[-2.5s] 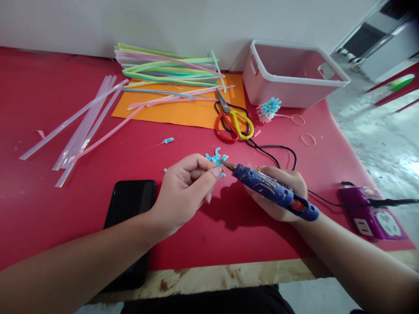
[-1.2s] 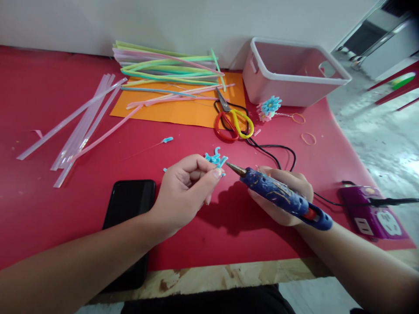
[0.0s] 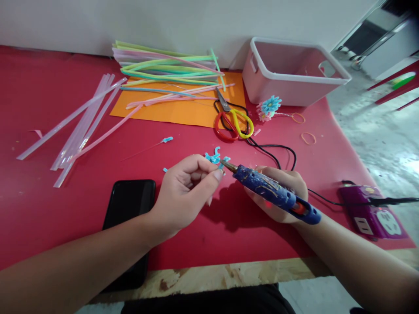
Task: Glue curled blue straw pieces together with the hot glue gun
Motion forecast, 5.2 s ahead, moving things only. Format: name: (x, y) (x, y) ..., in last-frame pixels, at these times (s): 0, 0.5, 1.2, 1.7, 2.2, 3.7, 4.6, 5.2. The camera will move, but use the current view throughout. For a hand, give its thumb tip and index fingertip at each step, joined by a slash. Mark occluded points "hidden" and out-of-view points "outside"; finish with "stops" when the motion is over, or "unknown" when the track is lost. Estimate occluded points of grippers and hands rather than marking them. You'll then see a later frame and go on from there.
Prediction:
blue hot glue gun: (272, 190) (275, 179) (280, 160) (277, 155) (278, 155) (285, 172) (265, 184) (263, 186)
curled blue straw piece: (223, 165) (232, 171) (243, 201) (245, 193) (245, 194) (225, 159) (218, 156) (216, 158)
left hand: (223, 173)/(213, 182) (230, 180)/(221, 187) (238, 202)/(235, 207) (231, 196)/(238, 192) (239, 200)/(239, 205) (225, 165)/(222, 172) (213, 159)/(211, 169) (213, 160)/(210, 169)

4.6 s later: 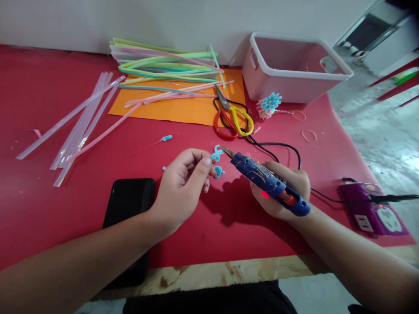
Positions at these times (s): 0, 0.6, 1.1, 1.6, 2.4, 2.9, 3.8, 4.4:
blue hot glue gun: (265, 181) (263, 183) (259, 185) (256, 187) (255, 189) (254, 191) (255, 186) (251, 188)
right hand: (250, 184)/(256, 184) (250, 189)/(254, 186) (249, 190)/(250, 186) (246, 188)/(250, 186) stops

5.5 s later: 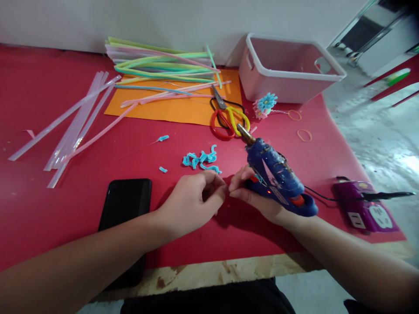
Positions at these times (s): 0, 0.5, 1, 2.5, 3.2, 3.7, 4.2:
blue hot glue gun: (275, 174) (286, 159) (308, 135) (268, 151) (273, 157) (258, 180) (251, 184)
curled blue straw piece: hidden (212, 159) (210, 155) (234, 183) (222, 163) (212, 157) (211, 156)
left hand: (226, 189)/(223, 196) (210, 161)/(211, 169) (206, 157)/(207, 167) (232, 179)/(229, 191) (221, 165)/(218, 177) (211, 158)/(211, 168) (208, 156)/(206, 170)
right hand: (230, 194)/(242, 183) (243, 170)/(248, 178) (266, 140)/(276, 142) (240, 179)/(245, 168) (247, 175)/(247, 171) (247, 187)/(247, 178) (244, 185)/(245, 180)

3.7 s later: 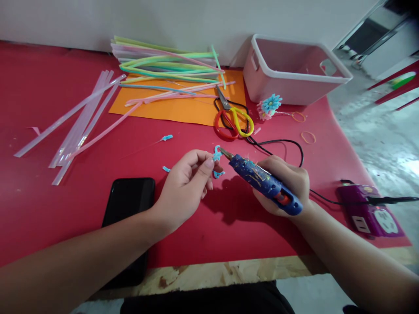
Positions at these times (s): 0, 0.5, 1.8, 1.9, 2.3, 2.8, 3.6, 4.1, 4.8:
blue hot glue gun: (262, 181) (255, 186) (253, 190) (252, 190) (264, 183) (277, 155) (275, 158) (290, 148) (279, 154)
curled blue straw piece: (217, 157) (215, 157) (214, 158) (215, 158) (217, 158) (238, 181) (240, 189) (250, 180) (243, 188)
left hand: (215, 158)/(216, 168) (213, 157)/(210, 170) (212, 160)/(208, 176) (212, 159)/(208, 176) (213, 160)/(209, 174) (234, 180)/(229, 194) (243, 187)/(233, 199) (235, 182)/(229, 193) (244, 188)/(238, 198)
right hand: (251, 188)/(251, 179) (248, 186)/(249, 181) (251, 192)/(246, 183) (249, 190)/(246, 183) (248, 187)/(253, 183) (246, 177)/(247, 171) (244, 186)/(246, 178) (260, 178)/(263, 168) (250, 180)/(253, 172)

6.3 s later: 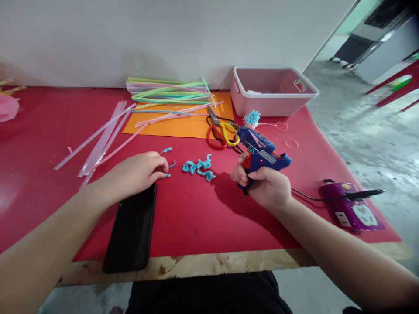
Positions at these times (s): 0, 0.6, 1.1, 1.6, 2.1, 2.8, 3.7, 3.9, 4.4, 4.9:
blue hot glue gun: (259, 152) (258, 152) (247, 155) (248, 155) (245, 154) (248, 153) (247, 153) (246, 154) (258, 153) (259, 154)
right hand: (251, 176)/(244, 161) (233, 173)/(238, 164) (224, 177)/(229, 169) (221, 182)/(229, 173) (228, 186)/(231, 169) (227, 185)/(232, 170) (229, 175)/(234, 164) (226, 177)/(231, 166) (226, 179)/(236, 166) (224, 178)/(237, 167)

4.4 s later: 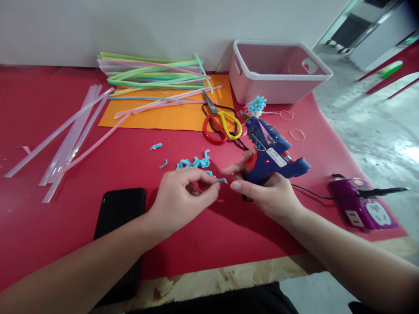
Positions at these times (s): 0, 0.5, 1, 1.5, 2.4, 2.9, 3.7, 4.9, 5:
blue hot glue gun: (271, 151) (273, 152) (260, 175) (245, 182) (246, 181) (247, 182) (247, 182) (251, 185) (250, 186)
short blue straw piece: (223, 181) (225, 180) (204, 156) stops
left hand: (217, 185)/(218, 188) (219, 185)/(220, 186) (206, 158)/(203, 163) (202, 162)/(202, 169) (203, 162)/(200, 169) (203, 163)/(202, 170) stops
right hand: (230, 184)/(242, 166) (228, 182)/(243, 167) (245, 188)/(248, 184) (239, 193)/(238, 185) (240, 192)/(241, 183) (240, 191)/(242, 184) (239, 192)/(241, 185) (243, 194)/(246, 188) (242, 194)/(244, 188)

